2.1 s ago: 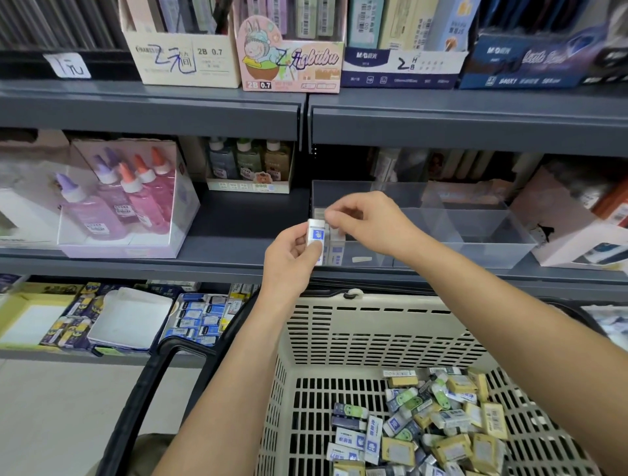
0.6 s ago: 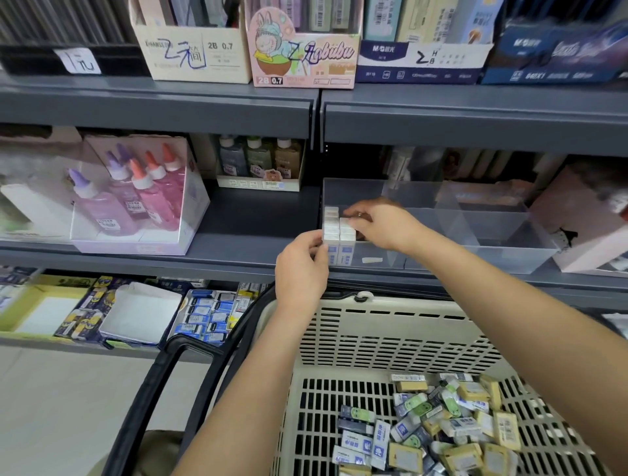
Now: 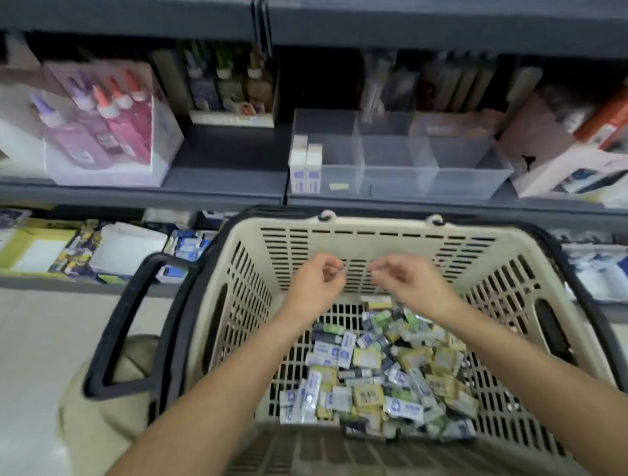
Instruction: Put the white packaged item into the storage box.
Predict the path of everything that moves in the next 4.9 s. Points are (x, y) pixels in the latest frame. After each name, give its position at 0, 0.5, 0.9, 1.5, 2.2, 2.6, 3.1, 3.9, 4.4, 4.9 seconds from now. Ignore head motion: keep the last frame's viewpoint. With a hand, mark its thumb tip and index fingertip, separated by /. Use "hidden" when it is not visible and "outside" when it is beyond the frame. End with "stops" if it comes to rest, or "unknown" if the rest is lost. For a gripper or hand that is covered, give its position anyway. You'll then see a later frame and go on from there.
bunch of white erasers with blue labels: hidden hidden (327, 357) (335, 310) (308, 315) (307, 329) (308, 315) (307, 331) (333, 302) (324, 249)
white eraser with blue label: hidden hidden hidden hidden hidden hidden hidden (332, 349) (358, 301) (363, 252)
left hand: (343, 271)/(344, 266) (320, 354)/(314, 348) (320, 365)/(319, 360) (339, 331)/(341, 311) (322, 320)/(318, 310) (323, 327)/(320, 323) (322, 319)/(318, 312) (335, 322)/(331, 329) (359, 305)/(358, 298) (351, 250)/(345, 240)
right hand: (370, 274)/(362, 270) (348, 340)/(352, 325) (350, 343)/(349, 335) (343, 318)/(344, 317) (340, 349)/(337, 338) (327, 345)/(324, 335) (321, 379)/(320, 363) (337, 349)/(331, 334) (352, 299)/(356, 298) (357, 262)/(351, 245)

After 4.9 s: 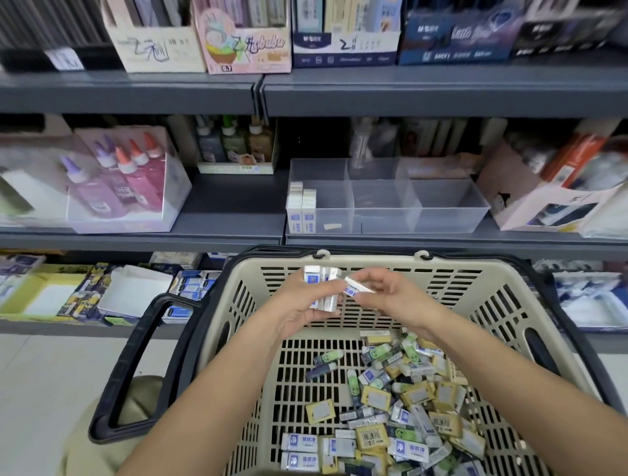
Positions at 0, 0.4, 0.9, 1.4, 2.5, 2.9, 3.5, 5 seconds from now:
bunch of white erasers with blue labels: (321, 287) (302, 263) (281, 213) (269, 201) (294, 210) (282, 206) (271, 206) (268, 206)
white eraser with blue label: (357, 289) (341, 256) (348, 206) (315, 178) hidden hidden hidden hidden
white eraser with blue label: hidden hidden hidden hidden (311, 214) (320, 188) (321, 216) (321, 217)
white eraser with blue label: hidden hidden hidden hidden hidden (290, 207) (292, 205) (316, 171)
left hand: (346, 287)/(340, 277) (324, 257)/(315, 249) (301, 210)/(290, 203) (284, 196)/(273, 189) (314, 208)/(307, 197) (297, 203)/(291, 193) (292, 201)/(287, 196) (283, 203)/(284, 195)
right hand: (351, 298)/(346, 282) (350, 265)/(345, 245) (363, 207)/(359, 193) (322, 175)/(315, 167) (310, 191)/(312, 191) (329, 180)/(329, 175) (327, 198)/(319, 204) (323, 163)/(319, 161)

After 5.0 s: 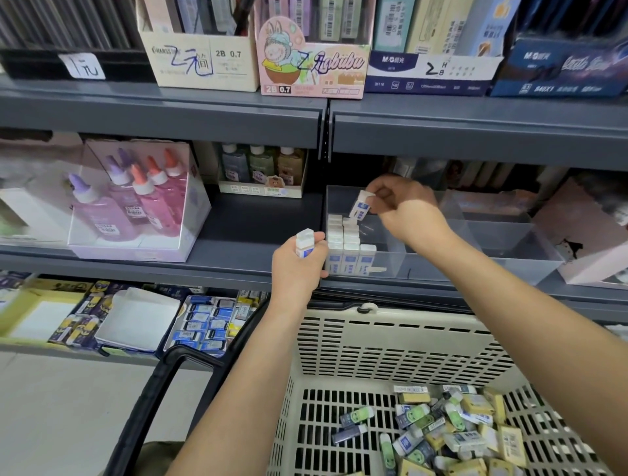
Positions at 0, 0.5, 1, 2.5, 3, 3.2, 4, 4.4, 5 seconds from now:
bunch of white erasers with blue labels: (305, 243) (305, 243) (304, 243) (310, 233) (312, 239) (312, 240) (327, 276) (306, 252) (337, 256)
white eraser with blue label: (361, 205) (366, 201) (365, 217) (350, 219) (350, 222) (350, 222) hidden hidden hidden
white eraser with blue label: hidden hidden hidden hidden hidden hidden (370, 258) (383, 217) hidden
left hand: (322, 241)/(325, 232) (322, 243)/(326, 236) (321, 243)/(325, 237) (322, 239)/(327, 224) (325, 239)/(325, 226) (330, 238)/(327, 228) (360, 263)/(366, 259) (331, 244)/(332, 249) (341, 263)/(350, 242)
right hand: (370, 197)/(365, 193) (376, 183)/(369, 181) (372, 201)/(370, 199) (361, 214)/(351, 215) (355, 219)/(354, 221) (344, 224)/(353, 225) (380, 235)/(376, 241) (394, 208)/(392, 207) (375, 231)/(363, 231)

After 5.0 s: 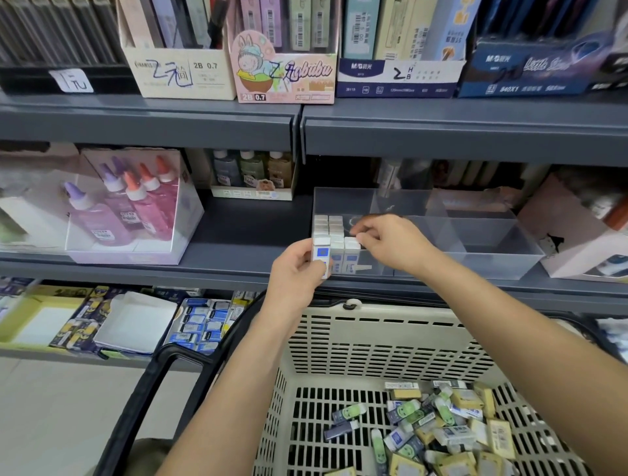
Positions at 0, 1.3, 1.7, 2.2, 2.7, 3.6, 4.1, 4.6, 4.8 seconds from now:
bunch of white erasers with blue labels: hidden hidden outside outside outside outside (375, 471) (387, 405) (380, 405)
left hand: (325, 261)/(333, 241) (312, 257)/(314, 236) (367, 365)/(369, 358) outside outside outside (357, 467)/(360, 451) (365, 372)/(390, 380) (356, 364)/(380, 372)
right hand: (359, 230)/(349, 231) (364, 231)/(355, 224) (392, 371)/(382, 368) outside/(373, 467) outside/(374, 469) outside (369, 453)/(372, 451) (385, 393)/(385, 395) (380, 405)/(380, 407)

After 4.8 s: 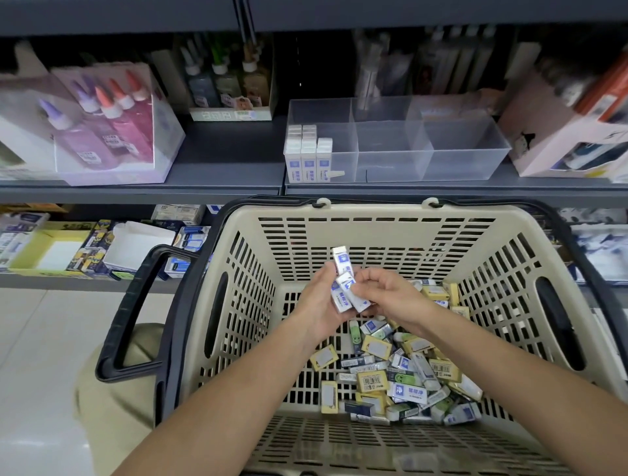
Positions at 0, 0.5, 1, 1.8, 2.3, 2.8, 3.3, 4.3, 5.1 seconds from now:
bunch of white erasers with blue labels: (346, 285) (346, 290) (347, 309) (330, 305) (352, 304) (347, 306) (349, 269) (296, 158) (275, 145)
white eraser with blue label: hidden hidden hidden hidden hidden (398, 308) (373, 266) (347, 142) (327, 144)
left hand: (332, 262)/(354, 270) (341, 262)/(357, 276) (364, 290)/(355, 288) (349, 288)/(342, 287) (371, 290)/(365, 288) (369, 295)/(360, 286) (370, 270)/(362, 251) (320, 157)/(310, 139) (294, 146)/(284, 132)
right hand: (350, 289)/(349, 290) (356, 280)/(354, 273) (402, 319)/(400, 319) (366, 302)/(366, 302) (414, 286)/(413, 288) (394, 319)/(405, 316) (374, 266)/(369, 253) (346, 131)/(353, 129) (328, 133)/(325, 142)

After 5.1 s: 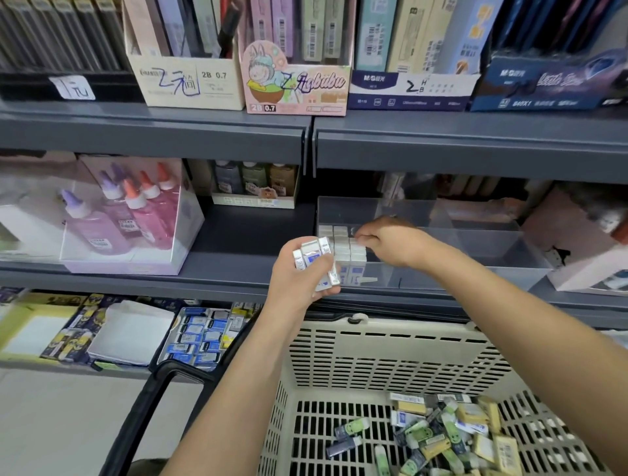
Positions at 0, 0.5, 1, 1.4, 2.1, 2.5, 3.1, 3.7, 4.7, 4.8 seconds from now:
bunch of white erasers with blue labels: (317, 263) (324, 271) (324, 276) (324, 271) (310, 264) (319, 265) (313, 267) (315, 265) (336, 289) (335, 285)
white eraser with blue label: hidden (351, 266) (349, 236) (359, 249) (358, 234) (357, 237) hidden hidden hidden hidden
left hand: (330, 256)/(320, 239) (339, 263)/(334, 246) (335, 249)/(340, 248) (349, 268)/(338, 254) (319, 250)/(313, 250) (331, 258)/(324, 253) (318, 254)/(317, 249) (317, 263)/(318, 252) (336, 260)/(342, 258) (335, 259)/(339, 258)
right hand: (360, 236)/(354, 241) (353, 244)/(347, 245) (365, 222)/(361, 218) (368, 229)/(363, 229) (363, 227)/(355, 224) (359, 224)/(350, 223) (375, 219)/(371, 217) (362, 220)/(359, 216) (360, 249)/(352, 250) (354, 252)/(349, 256)

